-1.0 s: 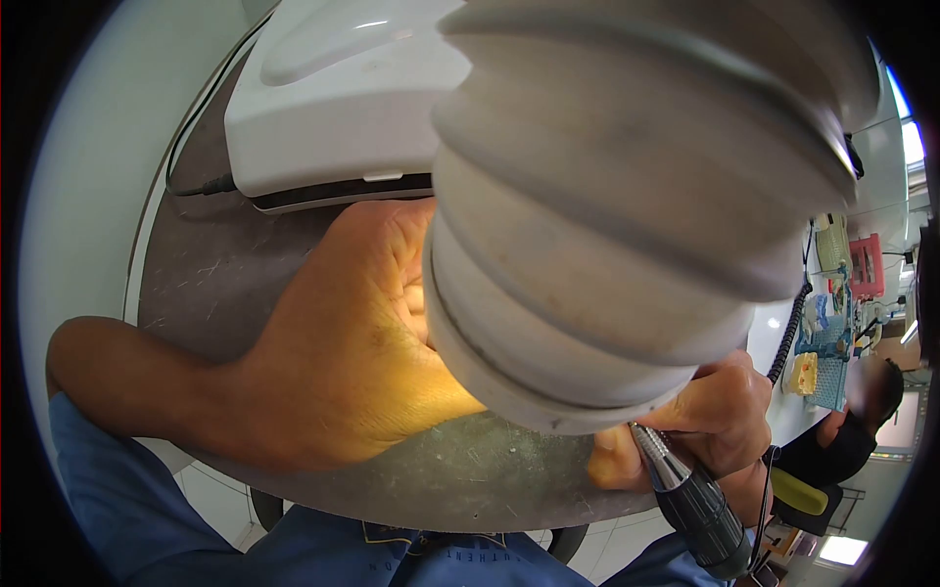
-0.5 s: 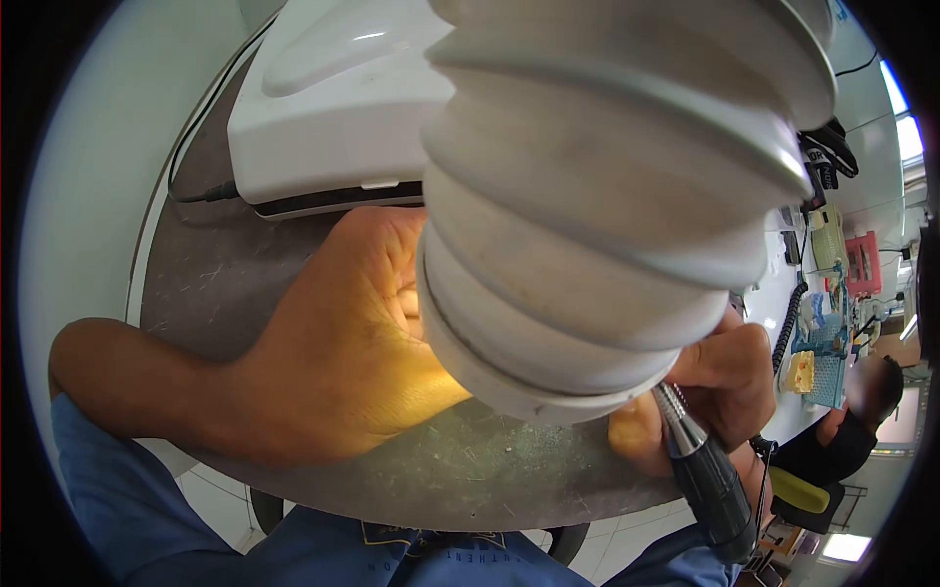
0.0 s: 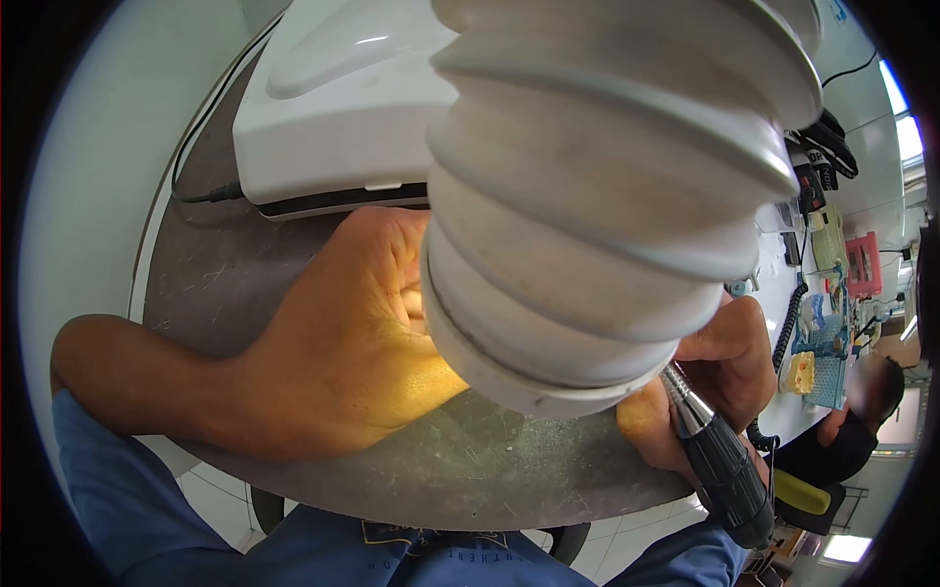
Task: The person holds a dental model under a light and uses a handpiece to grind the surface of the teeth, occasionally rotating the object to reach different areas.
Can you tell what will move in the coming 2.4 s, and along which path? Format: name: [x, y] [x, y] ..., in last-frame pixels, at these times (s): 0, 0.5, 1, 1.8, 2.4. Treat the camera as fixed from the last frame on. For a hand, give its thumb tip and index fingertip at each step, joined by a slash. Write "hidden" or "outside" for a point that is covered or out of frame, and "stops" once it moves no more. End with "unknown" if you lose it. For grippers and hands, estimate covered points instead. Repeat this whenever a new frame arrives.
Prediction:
black and silver dental handpiece: [718, 461] [697, 481] [691, 485] [695, 493] [743, 487]
left hand: [534, 361]/[551, 286] [530, 344]/[554, 258] [535, 358]/[550, 246] [541, 360]/[545, 308] [535, 406]/[543, 333]
right hand: [605, 370]/[649, 333] [578, 396]/[637, 354] [573, 405]/[626, 367] [574, 435]/[647, 383] [649, 411]/[691, 365]

